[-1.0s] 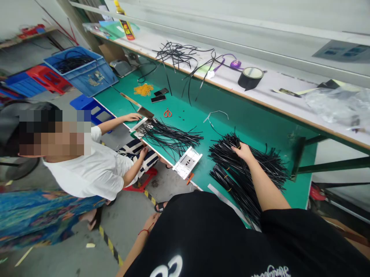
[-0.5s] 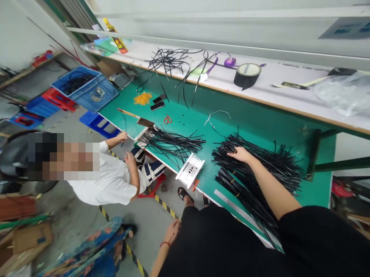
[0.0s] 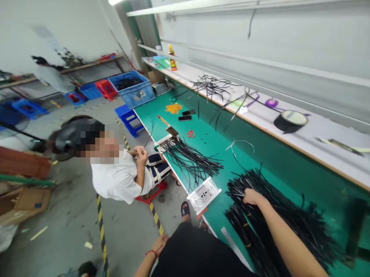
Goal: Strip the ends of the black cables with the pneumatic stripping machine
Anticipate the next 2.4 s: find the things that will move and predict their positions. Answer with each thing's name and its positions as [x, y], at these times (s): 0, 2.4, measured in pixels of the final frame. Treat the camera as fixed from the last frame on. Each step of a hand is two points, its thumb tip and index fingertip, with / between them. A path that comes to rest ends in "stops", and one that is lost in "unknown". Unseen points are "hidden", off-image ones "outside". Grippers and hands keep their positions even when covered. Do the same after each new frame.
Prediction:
bundle of black cables: [257, 202] outside
left hand: [178, 238]/[175, 240] [276, 231]/[282, 202]
right hand: [241, 197]/[242, 194] outside

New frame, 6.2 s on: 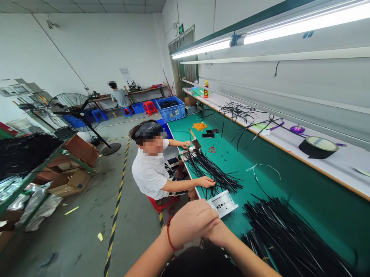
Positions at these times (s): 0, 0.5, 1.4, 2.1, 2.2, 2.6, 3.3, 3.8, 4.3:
bundle of black cables: [209, 242] [210, 224] [210, 217] [209, 216] [209, 216] [204, 219] [216, 217] [217, 222] [213, 227]
yellow rubber band: hidden hidden hidden hidden hidden [188, 201] [204, 198] [204, 212] [210, 211]

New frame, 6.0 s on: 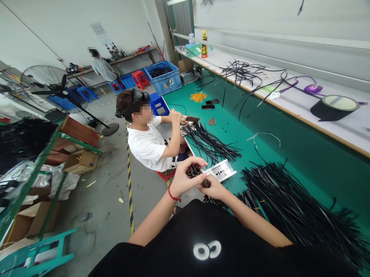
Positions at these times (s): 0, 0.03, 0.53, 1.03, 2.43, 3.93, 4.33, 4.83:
bundle of black cables: [202, 181] [202, 181] [202, 180] [200, 199] [189, 192] [171, 208] [166, 195] [174, 188]
yellow rubber band: [206, 182] [206, 182] [205, 183] hidden [191, 195] hidden [180, 189] [186, 184]
left hand: [207, 176]/[204, 168] [206, 176]/[203, 166] [204, 178]/[201, 170] [198, 179]/[197, 193] [168, 170]/[181, 176] [152, 177]/[168, 187] [111, 184]/[135, 192] [91, 186]/[117, 197]
right hand: [195, 188]/[203, 188] [194, 188]/[203, 188] [191, 189]/[192, 182] [191, 197]/[190, 194] [189, 190]/[182, 182] [175, 208]/[173, 194] [171, 201]/[172, 188] [183, 190]/[188, 187]

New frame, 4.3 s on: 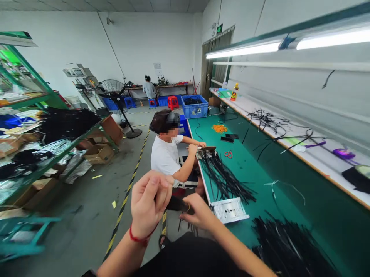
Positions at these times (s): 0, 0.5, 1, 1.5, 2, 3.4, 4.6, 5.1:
bundle of black cables: [180, 205] [186, 203] [192, 205] [200, 208] [206, 216] [203, 230] [202, 213] [220, 231]
yellow rubber band: [188, 208] [193, 206] [183, 208] [186, 216] hidden hidden [219, 222] [233, 258]
left hand: [159, 174]/[170, 188] [147, 171]/[159, 186] [152, 203]/[160, 190] [190, 227]/[185, 229] [196, 240]/[196, 236] [195, 234]/[199, 227] [198, 205]/[207, 201] [225, 239]/[229, 241]
right hand: [177, 217]/[180, 204] [188, 211]/[193, 211] [213, 202]/[208, 199] [215, 203]/[207, 196] [194, 226]/[189, 219] [208, 238]/[208, 241] [229, 236]/[230, 236] [225, 260]/[230, 267]

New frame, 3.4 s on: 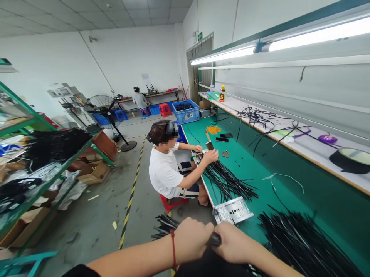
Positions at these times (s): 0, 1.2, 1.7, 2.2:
bundle of black cables: [211, 239] [207, 220] [228, 237] outside
yellow rubber band: hidden [225, 228] [245, 264] outside
left hand: [203, 245]/[206, 236] [202, 213]/[211, 207] [235, 244]/[239, 245] outside
right hand: [216, 246]/[217, 249] [238, 240]/[239, 240] [238, 268]/[244, 274] outside

